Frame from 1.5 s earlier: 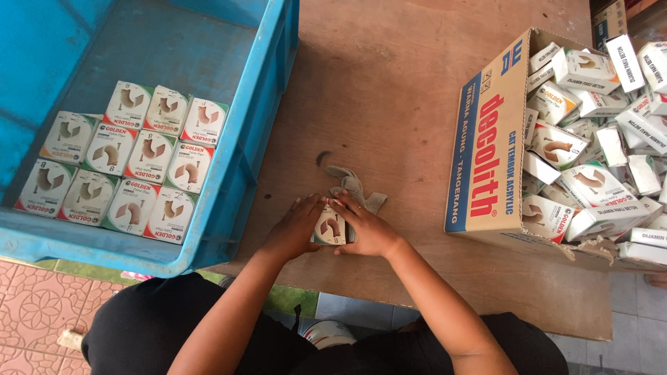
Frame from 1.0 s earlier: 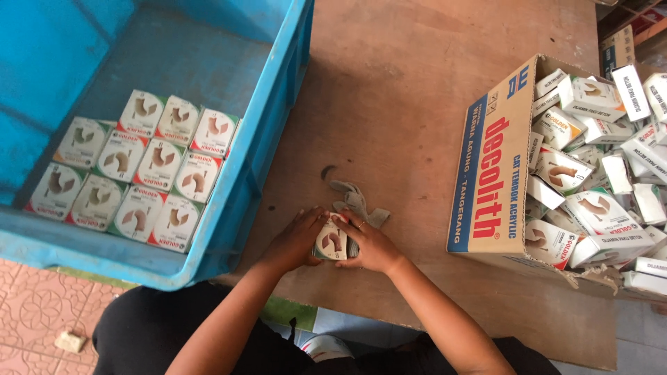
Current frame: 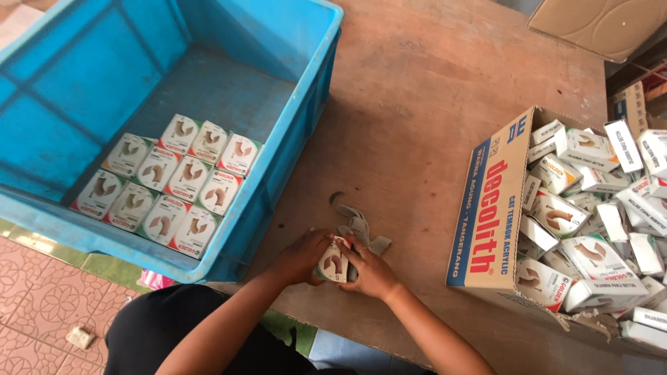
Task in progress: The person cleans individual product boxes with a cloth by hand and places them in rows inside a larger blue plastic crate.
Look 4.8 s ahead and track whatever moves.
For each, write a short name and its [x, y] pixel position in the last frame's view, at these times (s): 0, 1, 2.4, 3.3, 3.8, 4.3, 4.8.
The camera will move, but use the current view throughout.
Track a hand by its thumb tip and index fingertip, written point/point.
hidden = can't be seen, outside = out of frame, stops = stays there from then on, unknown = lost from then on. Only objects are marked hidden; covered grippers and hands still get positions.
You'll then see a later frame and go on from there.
small white Golden product box: [333, 264] [223, 154] [153, 116] [161, 120] [165, 124] [153, 121] [153, 121]
left hand: [322, 283]/[333, 243] [217, 206]/[205, 106] [139, 119]/[156, 97] [148, 127]/[151, 128] [154, 122]/[159, 121] [163, 102]/[165, 72] [241, 173]/[234, 108]
right hand: [340, 289]/[336, 243] [240, 197]/[222, 107] [141, 129]/[151, 99] [153, 127]/[158, 110] [148, 122]/[160, 103] [135, 95]/[158, 69] [220, 181]/[226, 110]

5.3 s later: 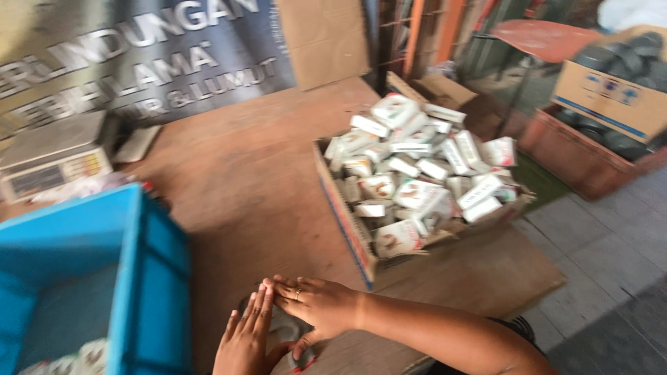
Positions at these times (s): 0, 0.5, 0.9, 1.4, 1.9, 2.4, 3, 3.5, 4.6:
small white Golden product box: [394, 110] [394, 110] [394, 110] [394, 110] [399, 107] [397, 119] [348, 226] [280, 358] [267, 369]
left hand: [296, 347]/[271, 289] [392, 251]/[377, 196] [398, 149]/[395, 99] [406, 113]/[379, 80] [408, 123]/[383, 95] [402, 136]/[383, 97] [348, 252]/[328, 197] outside/[257, 337] outside/[249, 353]
right hand: [295, 358]/[266, 291] [397, 254]/[378, 195] [402, 160]/[389, 115] [405, 116]/[385, 77] [412, 107]/[392, 86] [408, 129]/[391, 95] [355, 251]/[341, 198] outside/[267, 334] [281, 332]/[272, 329]

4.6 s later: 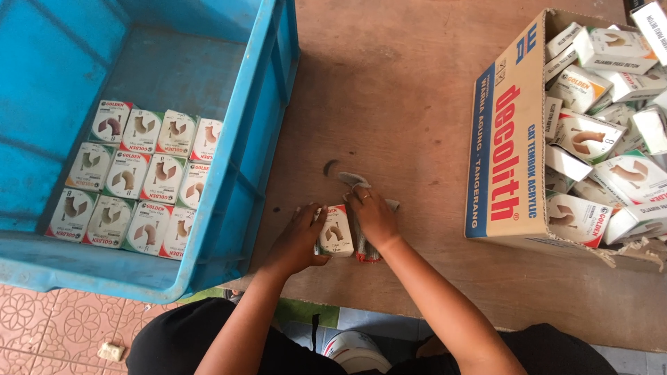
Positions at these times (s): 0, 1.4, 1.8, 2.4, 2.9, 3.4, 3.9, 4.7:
right hand: [360, 206]/[352, 197] [342, 270]/[338, 240] [333, 268]/[337, 231] [336, 278]/[338, 243] [322, 290]/[323, 246] [318, 265]/[319, 230] [315, 253]/[321, 218] [318, 271]/[323, 228]

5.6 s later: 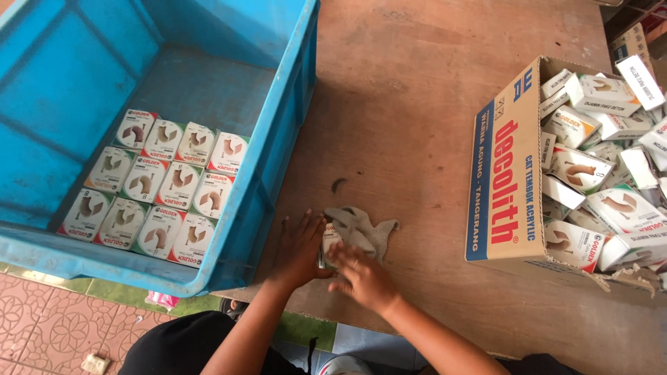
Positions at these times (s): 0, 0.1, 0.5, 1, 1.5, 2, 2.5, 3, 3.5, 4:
right hand: [325, 288]/[326, 254] [336, 259]/[339, 230] [343, 257]/[345, 226] [323, 268]/[329, 231] [323, 278]/[326, 243] [317, 268]/[321, 235] [334, 252]/[344, 221] [341, 262]/[341, 233] [340, 253]/[341, 226] [327, 284]/[327, 250]

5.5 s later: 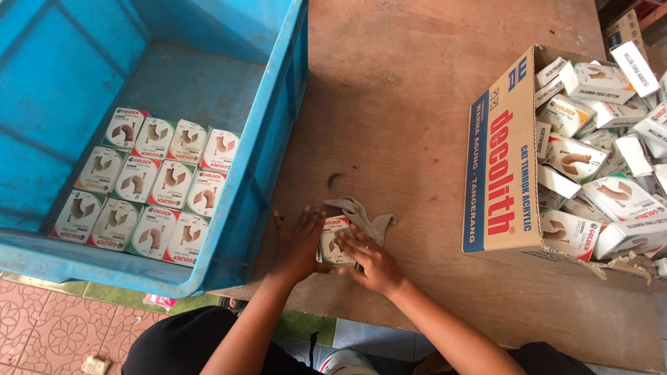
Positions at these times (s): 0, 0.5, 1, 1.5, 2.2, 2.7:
small white Golden product box: [336, 241] [336, 242] [335, 228] [326, 227] [324, 240] [324, 242]
left hand: [336, 273]/[324, 214] [331, 270]/[324, 219] [325, 252]/[327, 203] [323, 230]/[321, 215] [325, 269]/[327, 246] [328, 263]/[317, 225]
right hand: [337, 273]/[335, 243] [344, 266]/[340, 207] [341, 252]/[336, 204] [332, 235]/[329, 214] [354, 247]/[343, 241] [334, 246]/[324, 244]

